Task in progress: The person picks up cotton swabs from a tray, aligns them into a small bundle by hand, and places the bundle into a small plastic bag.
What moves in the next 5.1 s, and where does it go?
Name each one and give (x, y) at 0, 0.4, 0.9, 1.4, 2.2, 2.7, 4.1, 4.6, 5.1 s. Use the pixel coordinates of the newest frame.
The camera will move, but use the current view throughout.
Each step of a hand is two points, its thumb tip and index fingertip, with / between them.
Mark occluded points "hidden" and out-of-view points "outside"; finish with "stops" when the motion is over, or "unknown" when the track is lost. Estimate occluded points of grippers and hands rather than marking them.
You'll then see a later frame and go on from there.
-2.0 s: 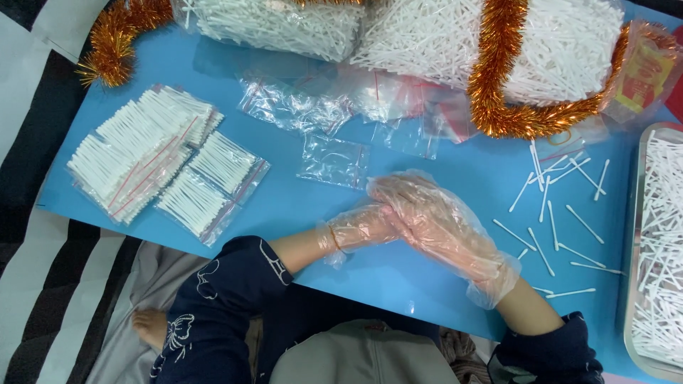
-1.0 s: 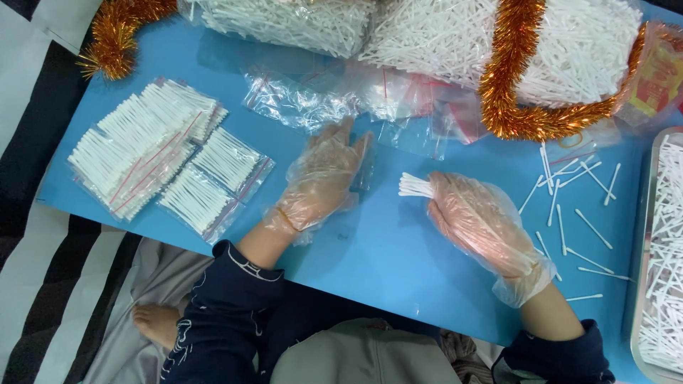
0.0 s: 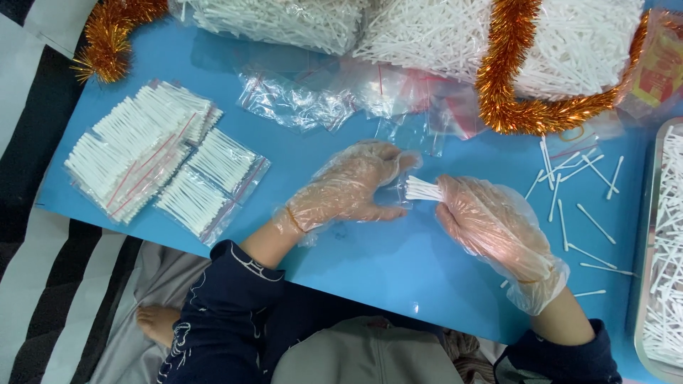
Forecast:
bundle of white cotton swabs: (428, 191) (429, 196) (413, 192) (409, 188) (425, 183) (419, 183) (420, 193) stops
small clear zip bag: (387, 186) (400, 189) (404, 189) (404, 184) (423, 180) (419, 180) (419, 191) stops
left hand: (405, 213)/(414, 160) (412, 217)/(426, 168) (421, 214)/(421, 165) (413, 177)/(417, 132) (423, 194)/(434, 181) (429, 196)/(436, 202) (426, 193)/(431, 187) (432, 208)/(429, 191) (434, 195)/(429, 187)
right hand: (439, 201)/(448, 207) (438, 206)/(450, 211) (417, 204)/(416, 175) (399, 201)/(411, 171) (438, 187)/(439, 157) (444, 176)/(439, 170) (423, 192)/(415, 168) (413, 192)/(413, 180) (425, 184)/(427, 177)

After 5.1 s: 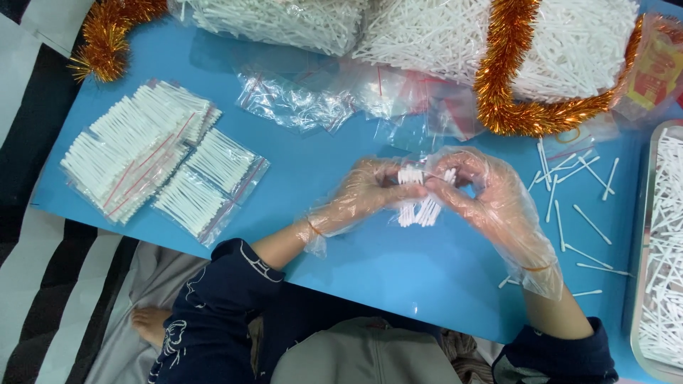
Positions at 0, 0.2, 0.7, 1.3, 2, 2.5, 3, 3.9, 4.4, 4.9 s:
bundle of white cotton swabs: (420, 197) (417, 202) (422, 196) (420, 199) (416, 184) (418, 192) (414, 197) (412, 200) stops
small clear zip bag: (420, 194) (417, 198) (421, 193) (419, 196) (417, 179) (419, 187) (415, 193) (412, 197) stops
left hand: (435, 195)/(429, 187) (429, 202)/(425, 192) (434, 194)/(434, 178) (427, 194)/(413, 180) (420, 193)/(412, 207) (423, 201)/(410, 214) (422, 205)/(396, 212) (418, 203)/(403, 205) (422, 189)/(423, 181) (415, 183)/(412, 185)
right hand: (426, 184)/(428, 177) (424, 192)/(414, 181) (432, 186)/(433, 180) (432, 187)/(422, 176) (450, 175)/(449, 168) (448, 180)/(436, 180) (439, 189)/(431, 189) (420, 197)/(416, 183) (426, 192)/(427, 170) (430, 184)/(435, 156)

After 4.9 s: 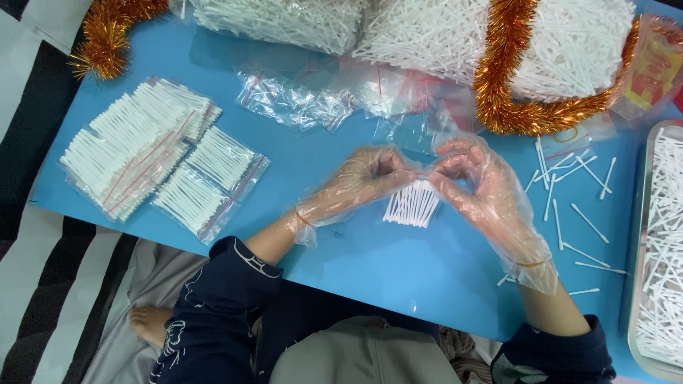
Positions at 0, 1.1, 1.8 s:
bundle of white cotton swabs: (412, 201) (396, 206) (331, 250)
small clear zip bag: (412, 197) (396, 203) (330, 248)
left hand: (414, 180)/(411, 182) (402, 175)/(390, 173) (342, 248)/(341, 231)
right hand: (429, 182)/(434, 153) (401, 188)/(400, 173) (336, 239)/(335, 221)

